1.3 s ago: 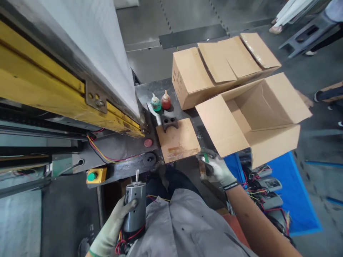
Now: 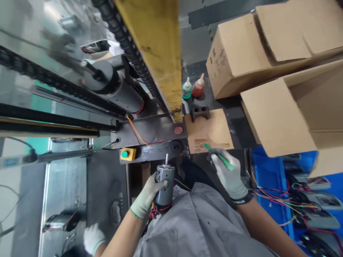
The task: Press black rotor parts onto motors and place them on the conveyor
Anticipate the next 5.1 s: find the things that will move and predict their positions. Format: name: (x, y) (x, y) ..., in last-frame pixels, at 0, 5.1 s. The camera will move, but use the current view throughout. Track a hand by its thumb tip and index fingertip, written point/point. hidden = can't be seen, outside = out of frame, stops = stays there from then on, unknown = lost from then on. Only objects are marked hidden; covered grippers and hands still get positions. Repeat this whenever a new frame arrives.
grey cylindrical motor with wires: (165, 186) (117, 127)
flat green applicator stick: (220, 157) (213, 129)
left hand: (168, 181)/(169, 173) (110, 135)/(109, 127)
right hand: (211, 155)/(208, 155) (118, 106)/(107, 110)

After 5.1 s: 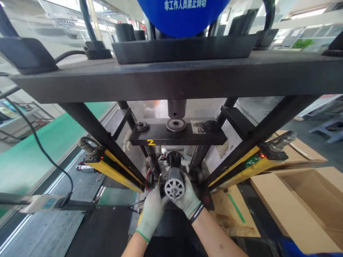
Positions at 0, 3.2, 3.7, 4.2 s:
empty open cardboard box: (304, 207) hidden outside (315, 187)

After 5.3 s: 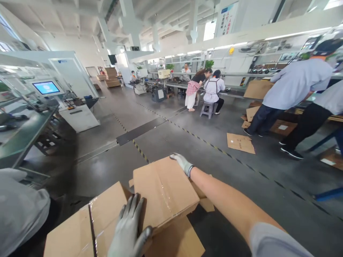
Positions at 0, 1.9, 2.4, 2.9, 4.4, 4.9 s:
cardboard box of black rotors: (163, 193) outside outside outside outside outside
left hand: (148, 221)/(144, 196) outside outside outside outside unknown

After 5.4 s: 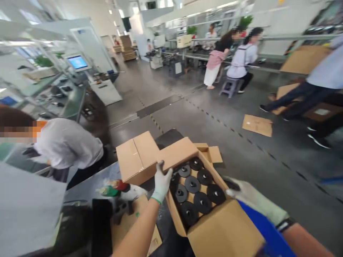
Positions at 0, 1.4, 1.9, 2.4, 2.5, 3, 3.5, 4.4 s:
cardboard box of black rotors: (196, 193) outside stops
black disc rotor with hub: hidden (182, 171) hidden hidden hidden outside outside outside
left hand: (170, 168)/(163, 162) (141, 220)/(141, 208) unknown
right hand: (217, 174)/(214, 166) (183, 170)/(185, 171) unknown

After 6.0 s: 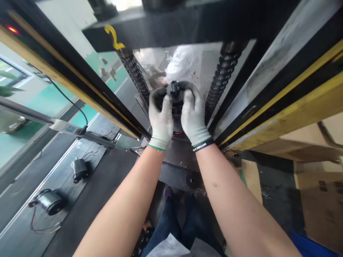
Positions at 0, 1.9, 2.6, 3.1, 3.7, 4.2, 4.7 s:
flat green applicator stick: (243, 178) (243, 178) (243, 178) (243, 178) (243, 178) (244, 176) (227, 187)
grey cylindrical motor with wires: hidden (93, 164) (79, 225) outside outside outside outside
left hand: (168, 94)/(167, 89) (95, 168)/(92, 163) (75, 218)/(99, 197) outside/(185, 230) outside/(214, 231) (180, 245)/(180, 222) outside/(175, 230)
right hand: (187, 88)/(178, 87) (102, 202)/(116, 201) (73, 188)/(83, 181) (183, 212)/(178, 208) (232, 214)/(216, 204) (254, 189)/(257, 190) (224, 210)/(221, 202)

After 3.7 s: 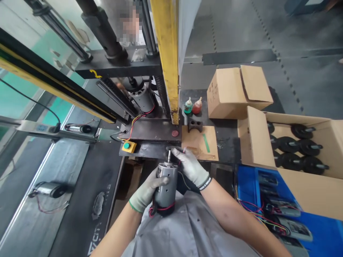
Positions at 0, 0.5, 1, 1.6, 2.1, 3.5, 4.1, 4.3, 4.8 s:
flat green applicator stick: (206, 143) (204, 139) (185, 145) (161, 149) (158, 151) (213, 141) (209, 138) (210, 143) (205, 150)
grey cylindrical motor with wires: (166, 186) (150, 190) (140, 196) (140, 197) (142, 195) (149, 188) (154, 184) stops
left hand: (167, 180)/(170, 168) (150, 181)/(153, 173) (143, 190)/(148, 176) (142, 191)/(147, 177) (144, 188)/(147, 178) (151, 179)/(153, 172) (157, 174)/(158, 171) stops
right hand: (172, 150)/(168, 151) (205, 143)/(207, 144) (171, 151)/(173, 150) (144, 164)/(146, 164) (145, 164)/(147, 164) (209, 144)/(209, 145) (210, 141)/(212, 141) (210, 140)/(210, 138) (201, 147)/(202, 148)

